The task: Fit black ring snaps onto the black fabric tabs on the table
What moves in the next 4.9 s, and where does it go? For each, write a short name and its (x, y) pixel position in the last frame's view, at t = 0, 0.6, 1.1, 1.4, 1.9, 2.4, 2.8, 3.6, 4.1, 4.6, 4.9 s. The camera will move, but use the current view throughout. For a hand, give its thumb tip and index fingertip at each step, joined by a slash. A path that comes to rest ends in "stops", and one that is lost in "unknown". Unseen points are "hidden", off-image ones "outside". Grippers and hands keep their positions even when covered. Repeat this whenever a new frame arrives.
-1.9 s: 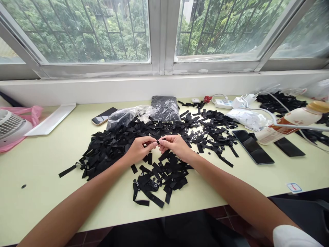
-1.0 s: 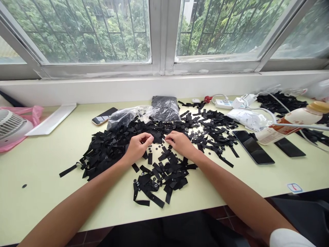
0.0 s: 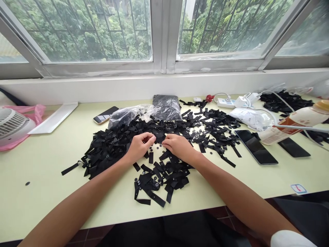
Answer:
black fabric tab: (154, 139) (153, 139) (146, 133) (147, 133) (147, 134) (146, 133) (145, 133) (156, 139) (157, 141) hidden hidden
black ring snap: hidden hidden hidden hidden hidden hidden (146, 139) (157, 137) (159, 140) hidden hidden
left hand: (156, 138)/(155, 141) (154, 136)/(154, 140) (148, 131)/(147, 135) (148, 131)/(148, 136) (148, 131)/(148, 135) (148, 131)/(148, 135) (146, 130)/(147, 134) (155, 139)/(154, 139) (157, 141)/(157, 140) (157, 143)/(157, 142) (148, 139)/(146, 143)
right hand: (163, 144)/(164, 147) (163, 142)/(162, 143) (153, 144)/(154, 147) (158, 143)/(159, 147) (154, 143)/(151, 144) (154, 143)/(155, 147) (153, 142)/(152, 146) (159, 136)/(156, 139) (159, 141)/(159, 141) (166, 134)/(165, 138) (172, 139)/(172, 139)

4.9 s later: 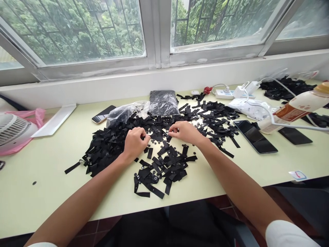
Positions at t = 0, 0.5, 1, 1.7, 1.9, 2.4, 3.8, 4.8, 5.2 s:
black fabric tab: hidden hidden hidden hidden hidden (158, 144) (153, 148) (160, 134) (158, 134)
black snap stud: hidden hidden hidden (165, 126) (164, 126) (162, 129) (168, 124) (158, 136) (157, 137)
left hand: (146, 135)/(144, 139) (155, 141)/(156, 140) (153, 140)/(157, 138) (159, 145)/(161, 144) (164, 148)/(163, 145) (156, 146)/(160, 145) (155, 144)/(148, 146) (158, 138)/(157, 137) (157, 138)/(156, 137)
right hand: (169, 134)/(170, 134) (168, 135)/(166, 135) (164, 135)/(163, 133) (166, 128)/(165, 127) (165, 128)/(164, 126) (162, 131)/(161, 129) (169, 124)/(167, 125) (158, 135)/(157, 133) (156, 136)/(156, 137)

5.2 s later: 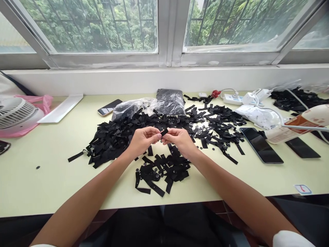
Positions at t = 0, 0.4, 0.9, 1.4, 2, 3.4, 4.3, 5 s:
black fabric tab: (164, 132) (163, 132) (163, 130) (161, 135) (150, 133) stops
left hand: (163, 136)/(161, 135) (161, 135)/(160, 135) (161, 136)/(161, 135) (161, 136)/(160, 139) (153, 127)/(152, 132) (153, 127)/(152, 133) stops
right hand: (162, 134)/(161, 135) (162, 134)/(161, 137) (162, 133)/(159, 133) (161, 134)/(163, 139) (165, 137)/(164, 136) (161, 143)/(160, 145) (158, 143)/(155, 141) (165, 145)/(162, 150)

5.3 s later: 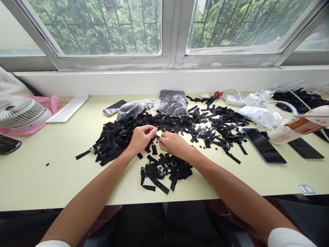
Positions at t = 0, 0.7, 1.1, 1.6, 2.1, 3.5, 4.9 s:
black ring snap: (159, 140) (162, 131) (161, 132) (163, 132) hidden hidden hidden
right hand: (163, 142)/(162, 146) (163, 132)/(161, 132) (163, 132)/(161, 134) (163, 132)/(162, 133) (165, 131)/(165, 133) (161, 139)/(163, 141) (161, 137)/(159, 136)

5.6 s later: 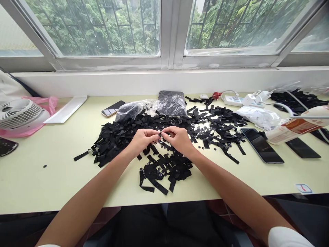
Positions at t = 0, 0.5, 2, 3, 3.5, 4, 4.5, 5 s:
black fabric tab: (160, 135) (162, 135) (163, 131) (153, 134) (153, 134) (155, 135) (160, 135) (160, 136)
black ring snap: hidden hidden hidden hidden (174, 141) (169, 135) (162, 134) (162, 135)
left hand: (162, 136)/(161, 135) (163, 136)/(162, 136) (162, 136)/(161, 135) (156, 130)/(156, 133) (156, 130)/(155, 132) (160, 132)/(159, 134) (162, 134)/(163, 136) (163, 135)/(162, 136)
right hand: (163, 134)/(161, 133) (164, 134)/(161, 134) (162, 135)/(163, 135) (168, 136)/(166, 137) (176, 141)/(176, 142) (169, 138)/(170, 140) (163, 133)/(162, 134) (162, 135)/(162, 134)

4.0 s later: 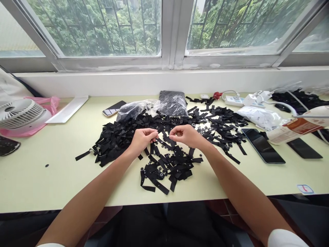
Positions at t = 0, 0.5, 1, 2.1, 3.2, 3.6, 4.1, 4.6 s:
black fabric tab: hidden hidden hidden (147, 130) (158, 135) (159, 135) (160, 133) (162, 135)
black ring snap: (170, 135) (163, 134) (163, 135) hidden hidden hidden hidden hidden
left hand: (162, 132)/(160, 134) (163, 133)/(164, 136) (165, 135)/(164, 136) (150, 130)/(151, 126) (159, 130)/(159, 134) (159, 130)/(157, 134) (161, 131)/(160, 136) (165, 137)/(165, 139)
right hand: (170, 138)/(171, 140) (164, 133)/(163, 134) (163, 135)/(164, 134) (168, 137)/(166, 139) (163, 141)/(159, 143) (162, 147)/(166, 153) (165, 134)/(162, 134) (165, 135)/(162, 133)

